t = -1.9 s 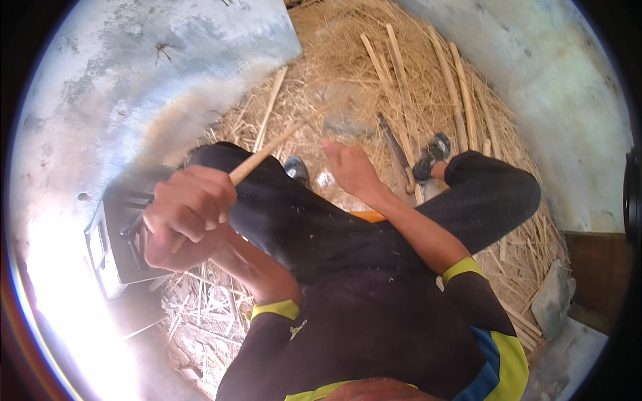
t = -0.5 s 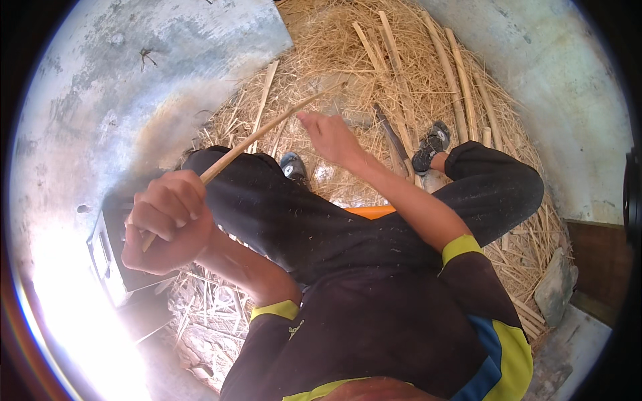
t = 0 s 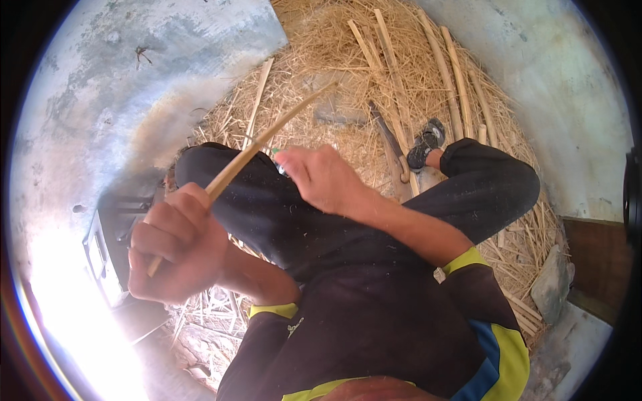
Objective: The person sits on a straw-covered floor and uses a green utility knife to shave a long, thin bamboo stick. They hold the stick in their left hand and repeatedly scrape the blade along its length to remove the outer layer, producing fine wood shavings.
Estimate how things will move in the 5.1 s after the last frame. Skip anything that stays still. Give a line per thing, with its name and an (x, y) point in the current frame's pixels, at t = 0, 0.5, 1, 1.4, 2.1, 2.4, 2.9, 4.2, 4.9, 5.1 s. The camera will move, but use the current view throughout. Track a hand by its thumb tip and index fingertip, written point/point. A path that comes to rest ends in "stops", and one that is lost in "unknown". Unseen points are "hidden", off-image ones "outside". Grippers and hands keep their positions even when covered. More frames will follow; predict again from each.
long thin bamboo strip: (244, 157) (258, 150) (255, 149) (249, 147) (247, 139) (240, 144) (232, 152) (222, 152) (232, 150) (229, 147)
green utility knife: (275, 151) (277, 145) hidden hidden hidden hidden (293, 126) (293, 123) (304, 117) (311, 110)
left hand: (139, 253)/(174, 258) (152, 265)/(182, 271) (151, 273)/(171, 283) (149, 265)/(162, 273) (136, 259)/(154, 269) (115, 249)/(148, 268) (110, 254)/(154, 265) (102, 233)/(135, 250) (107, 243)/(143, 254) (105, 244)/(139, 257)
right hand: (286, 154)/(292, 162) (289, 148)/(300, 163) (308, 134)/(318, 151) (310, 122)/(324, 145) (364, 116)/(372, 126) (300, 112)/(306, 130) (294, 134)/(313, 154) (287, 132)/(303, 150) (305, 115)/(320, 134) (307, 112)/(320, 130)

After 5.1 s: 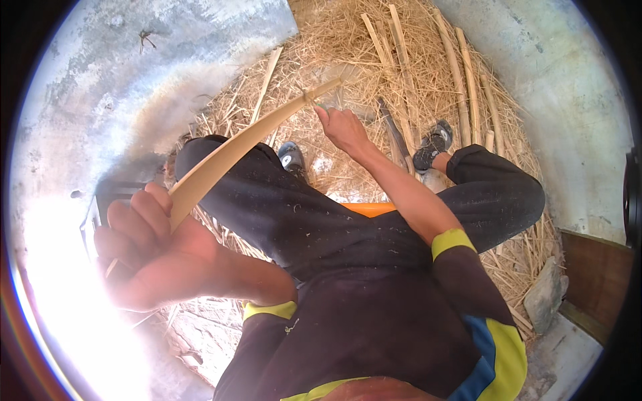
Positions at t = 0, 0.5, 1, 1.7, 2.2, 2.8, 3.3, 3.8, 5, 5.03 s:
long thin bamboo strip: (231, 152) (232, 158) (232, 163) (235, 155) (214, 164) (231, 171) (229, 177) (226, 185) (227, 187) (234, 189)
green utility knife: (316, 106) (306, 114) (294, 123) (325, 105) (299, 93) (306, 111) (293, 131) (278, 155) hidden hidden
left hand: (101, 259)/(137, 270) (118, 262)/(146, 274) (103, 268)/(147, 276) (101, 261)/(141, 274) (93, 243)/(127, 253) (119, 286)/(159, 284) (141, 286)/(166, 288) (149, 280)/(166, 287) (136, 276)/(166, 278) (142, 276)/(171, 280)
right hand: (312, 109)/(324, 127) (362, 110)/(366, 119) (306, 116)/(321, 141) (320, 114)/(331, 131) (306, 101)/(318, 115) (311, 116)/(319, 139) (302, 138)/(316, 157) (281, 164)/(299, 176) (329, 136)/(337, 150) (338, 132)/(346, 148)

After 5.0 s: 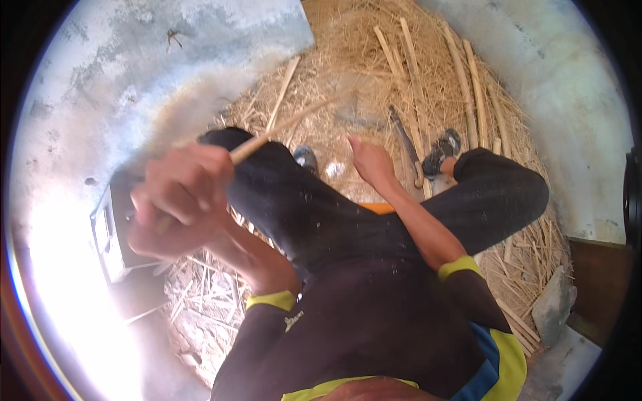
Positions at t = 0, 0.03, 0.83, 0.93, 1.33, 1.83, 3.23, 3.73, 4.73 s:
long thin bamboo strip: (253, 145) (258, 147) (254, 153) (248, 160) (250, 151) (254, 161) (249, 163) (265, 159) (258, 168)
green utility knife: hidden hidden (284, 165) (286, 166) (290, 156) (278, 167) (290, 175) (307, 153) hidden
left hand: (159, 210)/(184, 224) (166, 209)/(190, 225) (163, 223)/(205, 235) (152, 214)/(195, 226) (145, 205)/(205, 207) (149, 222)/(215, 223) (217, 197)/(205, 221) (166, 209)/(232, 210) (157, 221)/(217, 205)
right hand: (340, 135)/(347, 150) (348, 133)/(356, 148) (279, 177)/(304, 184) (281, 177)/(298, 178) (300, 162)/(307, 176) (278, 181)/(300, 184) (294, 189)/(312, 195) (313, 163)/(325, 175) (312, 169)/(322, 167)

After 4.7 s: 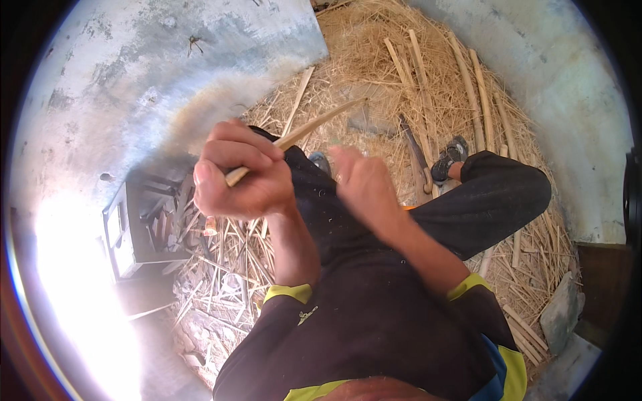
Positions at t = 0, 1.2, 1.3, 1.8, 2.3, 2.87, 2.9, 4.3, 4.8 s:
long thin bamboo strip: (295, 135) (308, 121) (307, 123) (312, 125) (306, 114) (306, 117) (307, 116) (286, 128) (288, 131)
green utility knife: hidden (310, 164) (329, 147) (317, 158) (317, 141) (319, 131) (316, 133) (304, 144) (309, 147)
left hand: (198, 172)/(254, 167) (191, 171)/(234, 165) (184, 166)/(229, 160) (186, 171)/(230, 166) (177, 149)/(216, 156) (177, 156)/(212, 175) (181, 156)/(213, 176) (178, 173)/(216, 183) (178, 182)/(214, 188)
right hand: (334, 159)/(342, 159) (315, 175)/(326, 186) (328, 160)/(340, 170) (322, 162)/(330, 168) (329, 145)/(335, 157) (326, 137)/(334, 151) (322, 140)/(330, 154) (310, 149)/(319, 162) (318, 152)/(325, 163)

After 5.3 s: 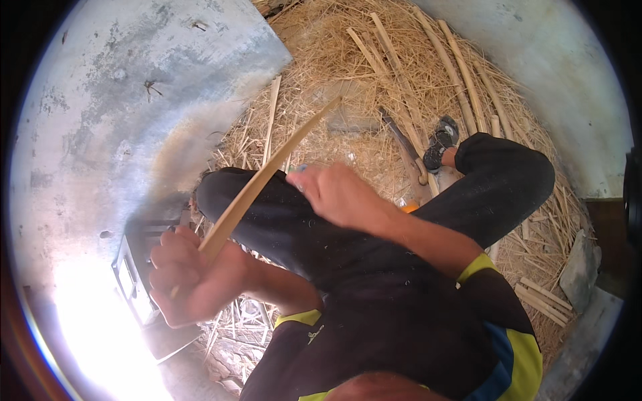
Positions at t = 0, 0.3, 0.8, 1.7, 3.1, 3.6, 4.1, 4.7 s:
long thin bamboo strip: (255, 186) (242, 195) (228, 197) (230, 197) (247, 173) (254, 166) (247, 164) (251, 159)
green utility knife: (290, 174) (287, 176) (278, 187) (294, 158) (295, 144) (301, 140) (296, 138) (316, 127)
left hand: (154, 284)/(189, 280) (151, 289)/(186, 286) (139, 267)/(171, 268) (138, 270)/(171, 264) (139, 270)/(167, 273) (143, 269)/(167, 273) (129, 261)/(151, 271) (129, 259)/(150, 273)
right hand: (296, 179)/(309, 186) (291, 180)/(306, 188) (277, 196)/(300, 197) (289, 171)/(307, 175) (296, 147)/(314, 161) (302, 146)/(314, 154) (299, 140)/(314, 151) (311, 132)/(325, 141)

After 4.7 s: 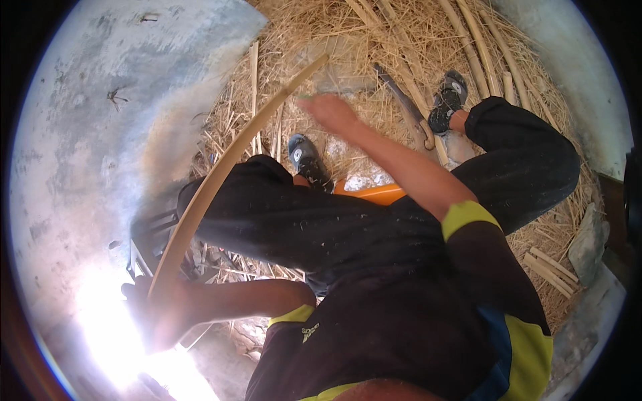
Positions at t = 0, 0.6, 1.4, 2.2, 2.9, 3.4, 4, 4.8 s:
long thin bamboo strip: (221, 169) (198, 226) (210, 263) (196, 217) (203, 214) (199, 204) (192, 213) (188, 200)
green utility knife: (301, 98) (365, 69) (275, 168) (262, 145) (281, 115) (264, 121) (270, 122) (299, 86)
left hand: (129, 318)/(151, 323) (132, 313)/(148, 303) (149, 346)/(180, 325) (123, 313)/(145, 311) (130, 317)/(152, 319) (126, 303)/(141, 303) (120, 312)/(139, 305) (115, 300)/(134, 303)
right hand: (295, 106)/(314, 112) (358, 72)/(362, 66) (285, 182)/(297, 167) (269, 154)/(280, 139) (284, 127)/(289, 114) (274, 129)/(274, 117) (273, 132)/(283, 118) (301, 91)/(309, 88)

